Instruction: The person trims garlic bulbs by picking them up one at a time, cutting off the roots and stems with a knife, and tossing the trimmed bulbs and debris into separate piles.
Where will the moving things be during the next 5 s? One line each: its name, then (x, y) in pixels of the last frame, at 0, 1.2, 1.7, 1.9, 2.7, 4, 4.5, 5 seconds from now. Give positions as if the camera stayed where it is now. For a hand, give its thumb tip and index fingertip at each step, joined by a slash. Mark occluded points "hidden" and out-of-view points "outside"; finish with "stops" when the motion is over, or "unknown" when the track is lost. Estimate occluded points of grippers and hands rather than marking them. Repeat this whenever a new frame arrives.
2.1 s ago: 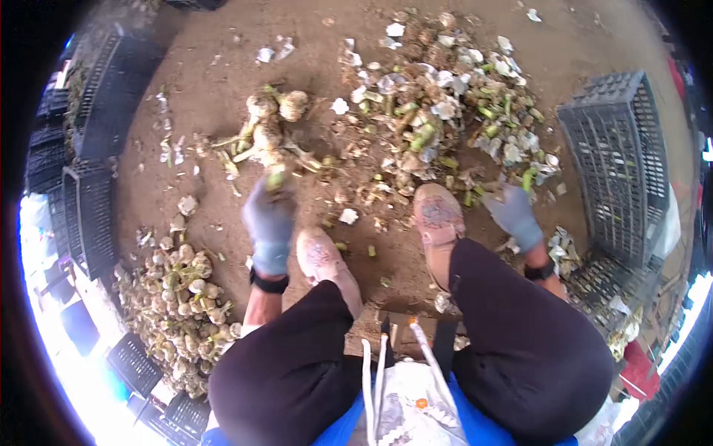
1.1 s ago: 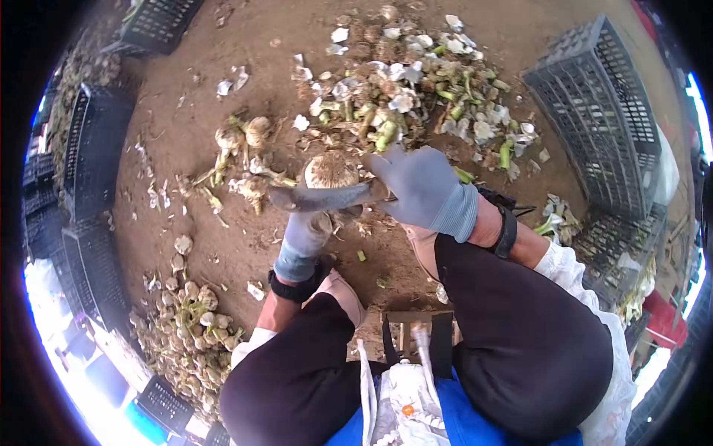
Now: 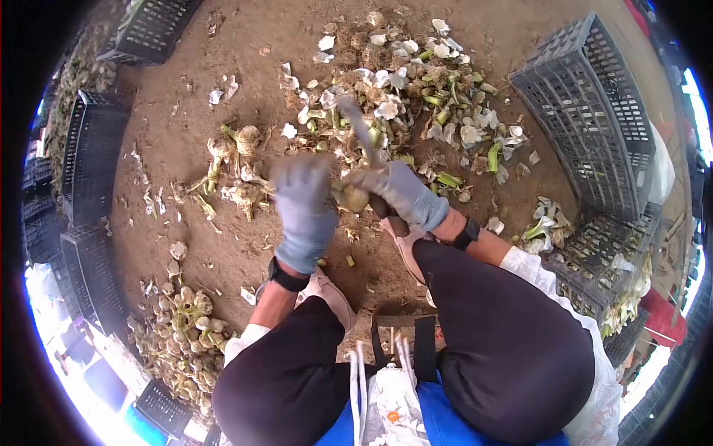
knife: (365, 145) (409, 163) (305, 196) (315, 212) (360, 145) (429, 169) (367, 175) (319, 211)
large pale garlic bulb: (221, 147) (221, 147) (284, 171) (321, 182) (351, 195) hidden hidden hidden
small dirty garlic bulb: (179, 191) (179, 191) (179, 191) (179, 191) (179, 191) (171, 193) (232, 189) (331, 187)
left hand: (326, 178)/(327, 166) (206, 182)/(191, 175) (284, 188)/(279, 169) (333, 201)/(324, 180) (331, 180)/(337, 165) (172, 205)/(164, 201) (249, 199)/(250, 188) (332, 206)/(331, 197)
right hand: (358, 179)/(362, 189) (406, 175)/(405, 163) (356, 193)/(341, 163) (364, 201)/(363, 184) (362, 172)/(365, 188) (426, 178)/(429, 169) (364, 185)/(363, 163) (368, 201)/(367, 187)

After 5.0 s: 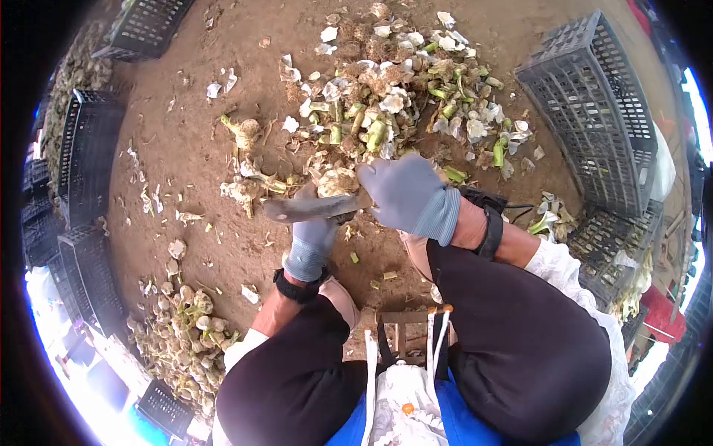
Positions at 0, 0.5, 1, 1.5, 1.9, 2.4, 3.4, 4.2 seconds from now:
knife: (325, 207) (394, 176) (357, 149) (350, 163) (444, 164) (376, 169) (444, 146) (383, 171)
small dirty garlic bulb: (336, 183) (366, 195) (334, 186) (338, 187) (172, 278) hidden hidden hidden
garlic bulb with ragged skin: (243, 191) (243, 191) (243, 191) (243, 191) (243, 191) (238, 182) (343, 190) (324, 186)
left hand: (337, 202)/(336, 193) (353, 197)/(360, 182) (337, 183)/(335, 161) (340, 177)/(338, 166) (192, 277)/(181, 273) (251, 189)/(241, 173) (346, 193)/(348, 175) (321, 185)/(319, 168)
right hand: (376, 197)/(375, 182) (391, 184)/(392, 172) (352, 188)/(359, 191) (378, 180)/(385, 170) (439, 175)/(440, 171) (376, 185)/(374, 167) (420, 163)/(421, 155) (401, 188)/(402, 177)

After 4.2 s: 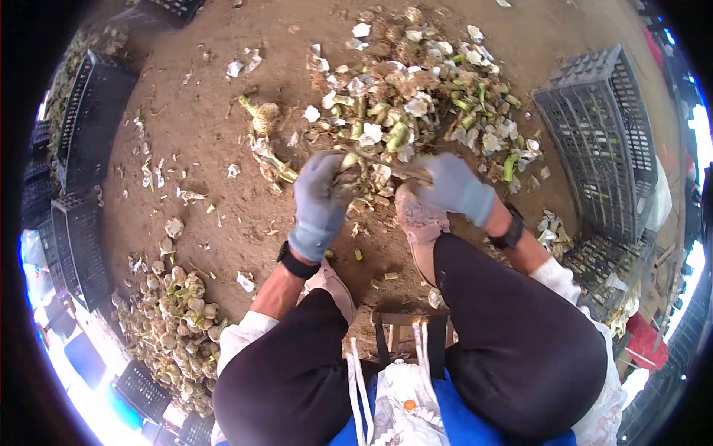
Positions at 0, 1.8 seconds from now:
knife: (401, 172) (405, 153)
large garlic bulb with green stem: (265, 117) (368, 208)
left hand: (344, 178)/(345, 160) (374, 210)/(381, 192)
right hand: (418, 190)/(419, 180) (425, 161)/(427, 153)

